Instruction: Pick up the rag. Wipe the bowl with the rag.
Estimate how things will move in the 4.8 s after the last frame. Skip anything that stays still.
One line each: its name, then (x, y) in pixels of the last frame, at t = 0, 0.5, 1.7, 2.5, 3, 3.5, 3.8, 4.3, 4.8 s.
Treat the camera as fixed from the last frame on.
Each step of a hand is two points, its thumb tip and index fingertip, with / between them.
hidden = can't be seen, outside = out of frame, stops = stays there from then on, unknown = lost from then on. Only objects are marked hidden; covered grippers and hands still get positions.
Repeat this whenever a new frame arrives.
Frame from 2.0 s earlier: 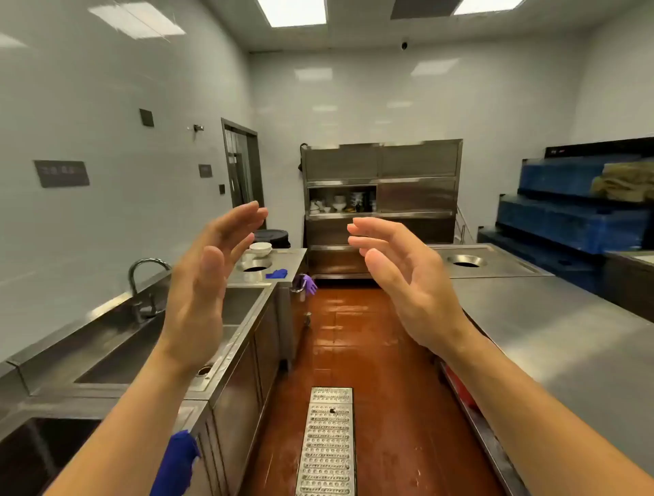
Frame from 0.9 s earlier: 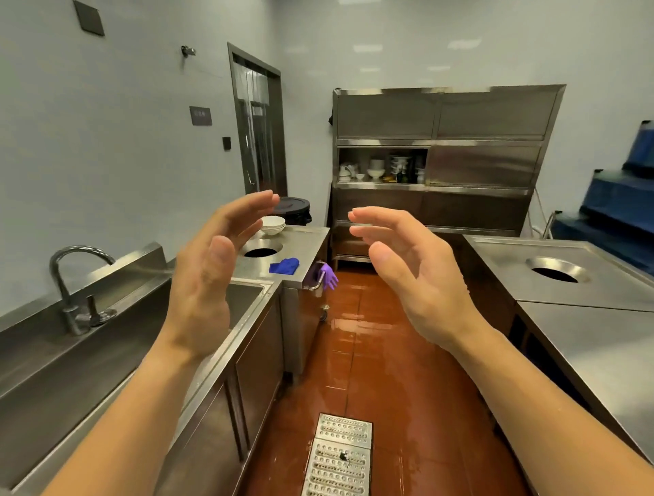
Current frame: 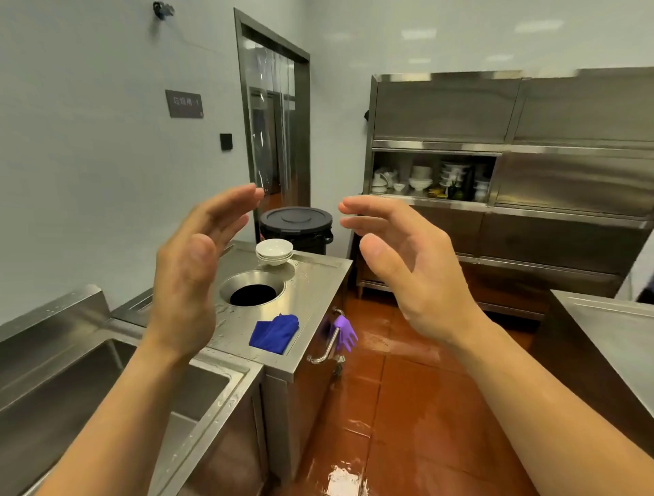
blue rag: (274, 333) (274, 333) (274, 333) (279, 333) (263, 315) (263, 211) (278, 196) (281, 233) (278, 237)
left hand: (202, 221)/(255, 181) (331, 173)/(336, 163) (249, 242)/(245, 243) (255, 305)/(253, 316) (265, 293)/(260, 303) (259, 201)/(249, 202) (276, 187)/(268, 181) (271, 252)/(260, 256) (264, 256)/(260, 252)
right hand: (360, 232)/(344, 199) (375, 186)/(360, 178) (267, 239)/(256, 241) (272, 325)/(252, 324) (270, 305)/(268, 304) (269, 207)/(268, 205) (277, 191)/(274, 188) (279, 224)/(279, 225) (277, 227)/(279, 231)

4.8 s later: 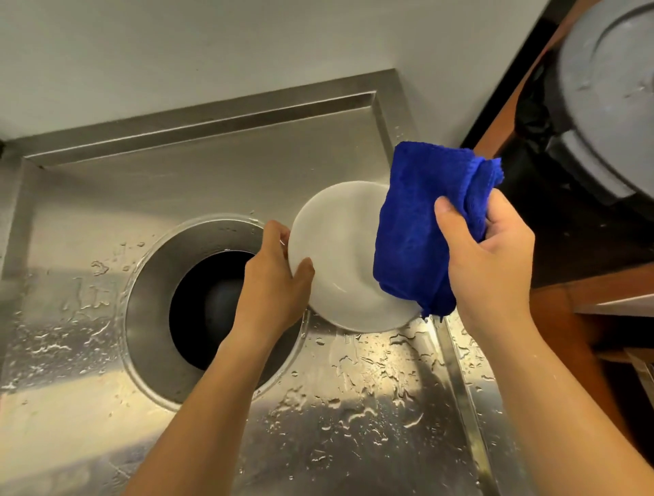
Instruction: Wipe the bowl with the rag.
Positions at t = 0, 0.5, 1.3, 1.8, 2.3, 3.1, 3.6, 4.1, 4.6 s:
blue rag: (427, 225) (432, 172) (32, 351) (145, 366) (214, 333) (325, 346) (394, 282) (444, 227) (405, 232)
white bowl: (360, 256) (322, 231) (27, 298) (51, 332) (198, 376) (342, 416) stops
left hand: (305, 256)/(293, 240) (281, 283)/(256, 210) outside outside (42, 416)/(88, 368) (272, 401)/(289, 378) (258, 299)/(272, 281) (325, 255)/(298, 234) (308, 239)/(296, 235)
right hand: (444, 198)/(443, 211) (400, 185)/(448, 141) (16, 374)/(6, 367) (136, 364)/(126, 341) (218, 317)/(204, 305) (318, 323)/(323, 311) (407, 261)/(412, 242) (442, 212)/(455, 201) (408, 213)/(413, 199)

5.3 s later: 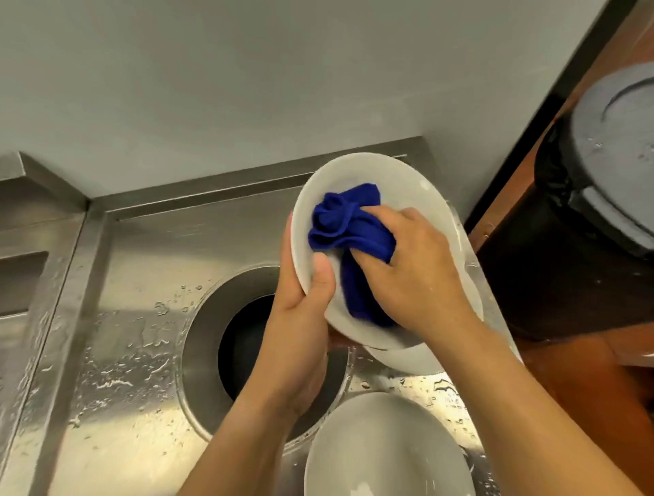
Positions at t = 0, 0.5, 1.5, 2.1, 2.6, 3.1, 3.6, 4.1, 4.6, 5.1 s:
blue rag: (349, 237) (224, 299) (488, 322) (436, 375) (400, 405) (391, 426) (387, 445) (397, 449) (430, 435) (472, 305)
white bowl: (378, 251) (229, 311) (322, 414) (383, 490) (383, 484) (379, 471) (383, 474) (387, 482) (389, 461) (389, 461)
white bowl: (417, 353) (417, 353) (417, 353) (417, 353) (417, 353) (417, 353) (417, 353) (417, 353) (417, 353) (420, 318)
left hand: (327, 254)/(320, 210) (165, 305)/(179, 257) (218, 356)/(220, 334) (316, 420)/(341, 432) (325, 426)/(335, 412) (323, 420)/(327, 411) (335, 410)/(346, 407) (344, 404)/(359, 408) (346, 395)/(355, 405) (376, 309)/(356, 301)
right hand: (350, 240)/(341, 214) (198, 296)/(214, 303) (480, 278)/(500, 319) (432, 345)/(443, 370) (392, 387)/(400, 392) (384, 411)/(394, 423) (378, 428)/(386, 439) (389, 426)/(398, 443) (423, 412)/(439, 435) (460, 288)/(481, 300)

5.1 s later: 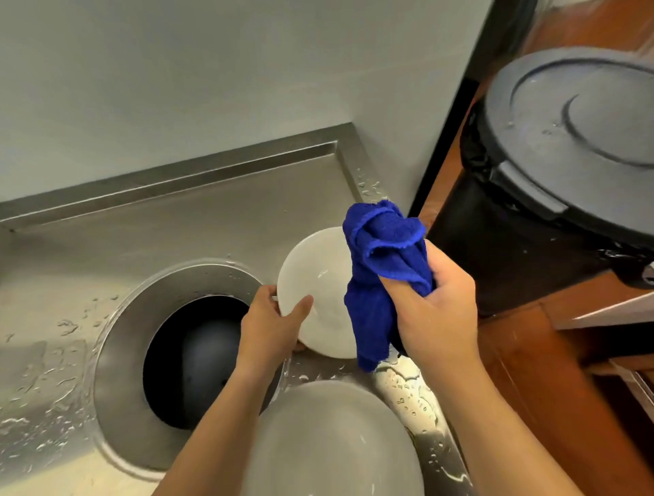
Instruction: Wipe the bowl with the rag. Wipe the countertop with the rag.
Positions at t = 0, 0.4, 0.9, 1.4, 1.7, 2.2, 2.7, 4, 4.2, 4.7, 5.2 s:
blue rag: (380, 271) (386, 254) (186, 237) (11, 307) (46, 244) (210, 264) (345, 449) outside outside outside (335, 399)
white bowl: (332, 292) (326, 269) (96, 225) outside outside outside outside outside outside outside outside
left hand: (309, 297)/(289, 291) (286, 296)/(287, 281) (101, 239)/(157, 206) outside outside/(17, 250) outside/(35, 268) (174, 410)/(198, 405) (241, 451)/(252, 418) (244, 446)/(252, 426) (260, 470)/(266, 453) (286, 466)/(287, 403)
right hand: (371, 256)/(386, 263) (382, 233)/(393, 244) (174, 228)/(167, 191) outside (16, 222)/(31, 209) (185, 236)/(201, 249) (324, 415)/(329, 397) (367, 473)/(367, 467) (365, 470)/(365, 452) outside/(378, 489) (369, 396)/(346, 336)

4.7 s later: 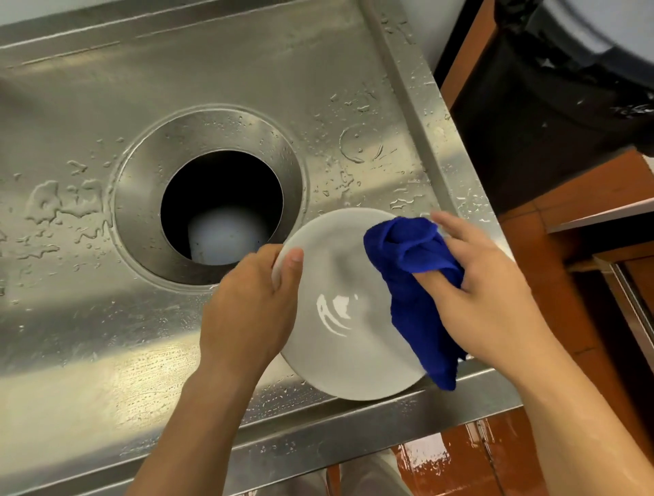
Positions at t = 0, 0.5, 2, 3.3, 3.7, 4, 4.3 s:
blue rag: (414, 284) (406, 32) (17, 315) (28, 162) (25, 160) (26, 147) (31, 134)
left hand: (294, 244)/(294, 251) (355, 94)/(349, 62) (33, 286)/(25, 258) (10, 123)/outside (15, 126)/(24, 142) (10, 116)/(11, 125) (5, 102)/(14, 102)
right hand: (407, 257)/(402, 259) outside (42, 286)/(61, 249) (25, 125)/(23, 92) (20, 117)/(48, 121) (20, 110)/(26, 92) (20, 97)/(28, 74)

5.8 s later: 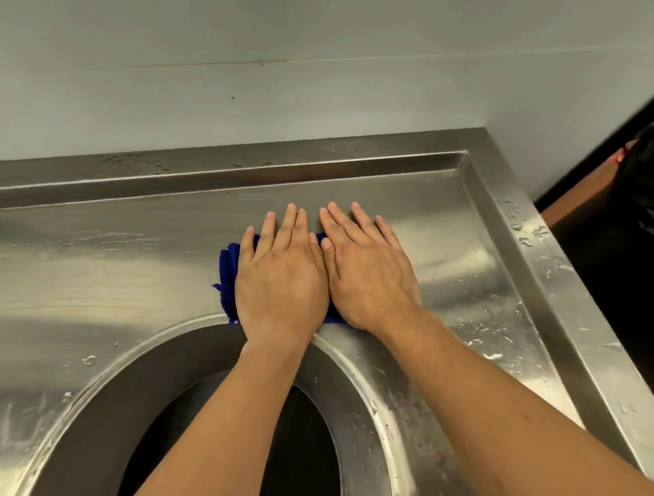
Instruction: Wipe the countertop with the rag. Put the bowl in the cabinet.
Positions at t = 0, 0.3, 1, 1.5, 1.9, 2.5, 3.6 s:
blue rag: (301, 278) (344, 277) (413, 334) (461, 443) outside outside hidden
left hand: (309, 236)/(298, 212) (355, 237)/(339, 208) (429, 290)/(401, 250) (471, 406)/(449, 341) outside/(506, 424) outside/(459, 483) unknown
right hand: (325, 236)/(324, 206) (370, 234)/(366, 205) (446, 296)/(435, 257) (510, 426)/(493, 360) outside/(511, 414) outside unknown

